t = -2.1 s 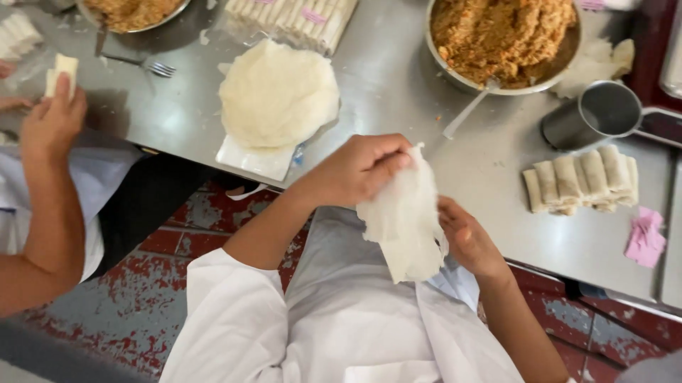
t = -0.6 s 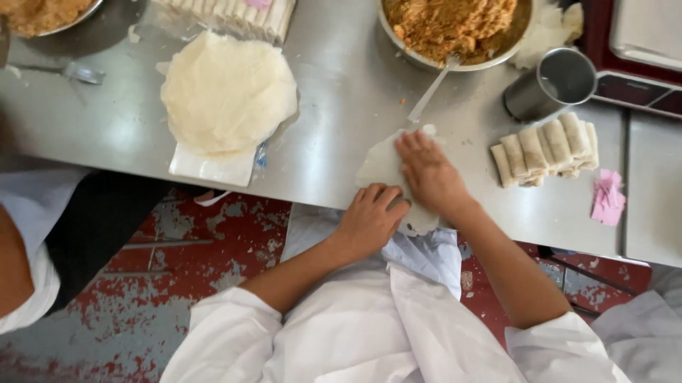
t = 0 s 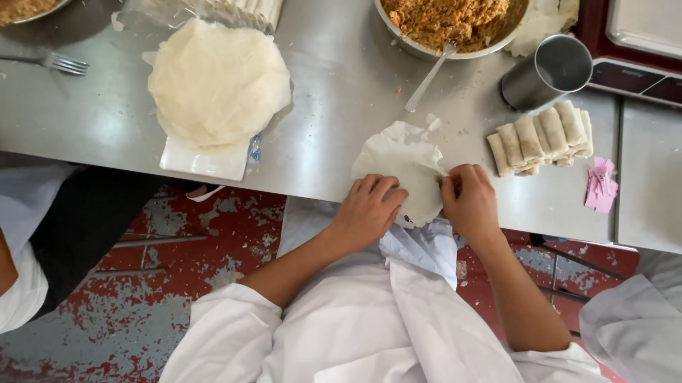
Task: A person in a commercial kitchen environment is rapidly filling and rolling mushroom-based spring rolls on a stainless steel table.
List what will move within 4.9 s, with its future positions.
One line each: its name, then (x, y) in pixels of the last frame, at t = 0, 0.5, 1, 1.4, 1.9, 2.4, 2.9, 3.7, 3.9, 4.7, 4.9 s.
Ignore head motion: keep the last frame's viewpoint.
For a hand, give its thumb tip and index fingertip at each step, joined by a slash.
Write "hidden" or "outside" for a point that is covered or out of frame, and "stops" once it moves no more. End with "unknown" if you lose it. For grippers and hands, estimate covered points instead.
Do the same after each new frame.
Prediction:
metal fork: (429, 78) (429, 78) (429, 78) (429, 78) (429, 78) (429, 78) (475, 48) (443, 51) (463, 56) (496, 174) (538, 87)
left hand: (400, 203)/(402, 196) (399, 203)/(403, 195) (415, 198)/(425, 179) (415, 199)/(431, 173) (412, 201)/(434, 182) (412, 204)/(421, 183) (390, 227)/(400, 191) (381, 215)/(401, 189) (380, 211)/(399, 188) (386, 203)/(382, 208) (388, 205)/(384, 209)
right hand: (445, 181)/(451, 178) (450, 166)/(454, 159) (451, 156)/(450, 156) (434, 149)/(442, 133) (456, 125)/(446, 104) (440, 143)/(436, 129) (482, 55)/(471, 46) (444, 48)/(437, 45) (478, 57)/(467, 54) (510, 166)/(499, 172) (549, 87)/(538, 80)

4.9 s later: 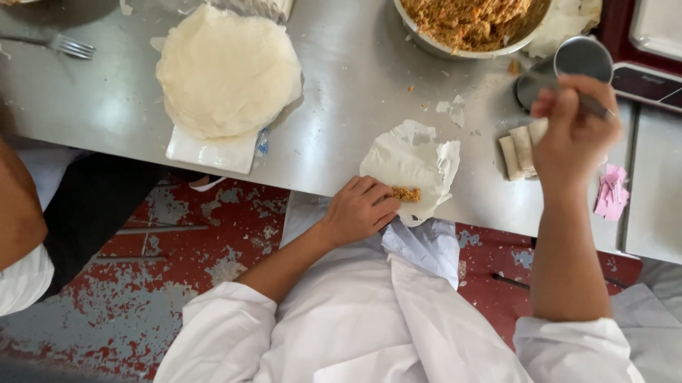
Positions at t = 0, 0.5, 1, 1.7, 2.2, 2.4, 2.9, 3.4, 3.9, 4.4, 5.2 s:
spring roll wrapper: (411, 170) (412, 169) (409, 170) (414, 143) (413, 158) (419, 157) (415, 164) (418, 159) (414, 151) (411, 148) (416, 155)
metal fork: (559, 89) (502, 46) (472, 170) (489, 58) stops
left hand: (396, 203)/(392, 207) (395, 203)/(392, 207) (394, 202)/(390, 207) (413, 170)/(407, 168) (395, 186)/(401, 190) (397, 173)/(390, 176) (378, 187)/(384, 174) (386, 171)/(397, 169) (395, 179)/(403, 175) (390, 175)/(395, 172) (404, 183)/(411, 170)
right hand: (570, 90)/(560, 82) (525, 44)/(515, 43) (491, 160)/(480, 166) (423, 165)/(426, 159) (423, 201)/(423, 187) (442, 184)/(454, 186) (426, 205)/(427, 182) (441, 175)/(440, 172) (410, 185)/(415, 161) (399, 186)/(408, 156) (447, 174)/(436, 162)

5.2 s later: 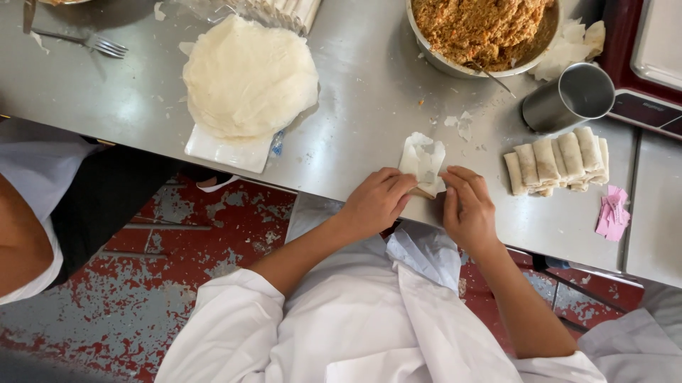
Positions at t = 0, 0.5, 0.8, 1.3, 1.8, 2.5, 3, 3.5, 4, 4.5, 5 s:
spring roll wrapper: (423, 167) (420, 165) (414, 166) (420, 168) (422, 165) (425, 161) (423, 161) (425, 151) (429, 140) (421, 206) (419, 189)
left hand: (410, 194)/(417, 182) (408, 200)/(420, 188) (405, 199)/(419, 187) (406, 191)/(410, 188) (406, 190)/(412, 185) (408, 181)/(411, 181) (410, 151)/(417, 149) (413, 146)/(412, 148) (413, 142)/(409, 141) (408, 208)/(408, 201) (408, 192)/(417, 183)
right hand: (451, 187)/(442, 175) (433, 167)/(438, 142) (424, 153)/(417, 133) (431, 199)/(429, 184) (431, 194)/(433, 189) (432, 188)/(431, 176) (441, 160)/(444, 156) (434, 152)/(444, 155) (434, 149)/(439, 140) (430, 214)/(436, 205) (422, 205)/(429, 177)

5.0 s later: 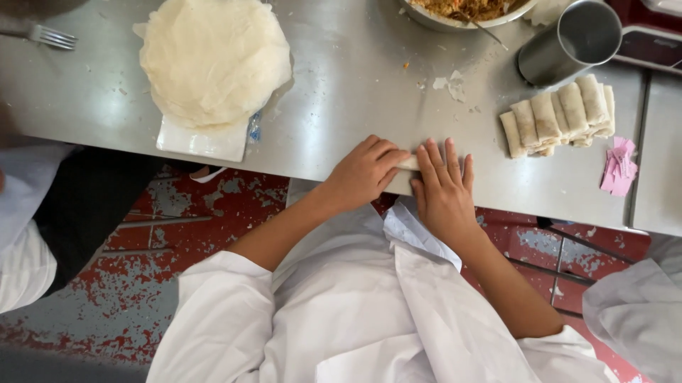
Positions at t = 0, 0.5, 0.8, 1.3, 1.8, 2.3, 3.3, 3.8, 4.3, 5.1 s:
spring roll wrapper: (410, 163) (424, 178) (431, 154) (434, 161) (570, 104) (562, 110) stops
left hand: (399, 167)/(408, 157) (422, 180)/(417, 173) (403, 153)/(401, 156) (408, 158)/(406, 161) (401, 158)/(404, 133) (394, 157)/(403, 137) (394, 157)/(402, 154) (389, 160)/(398, 158) stops
right hand: (415, 179)/(420, 149) (415, 187)/(413, 169) (445, 169)/(476, 146) (430, 175)/(466, 141) (561, 102)/(581, 106) (467, 117)/(465, 111) (523, 87)/(517, 82) outside unknown

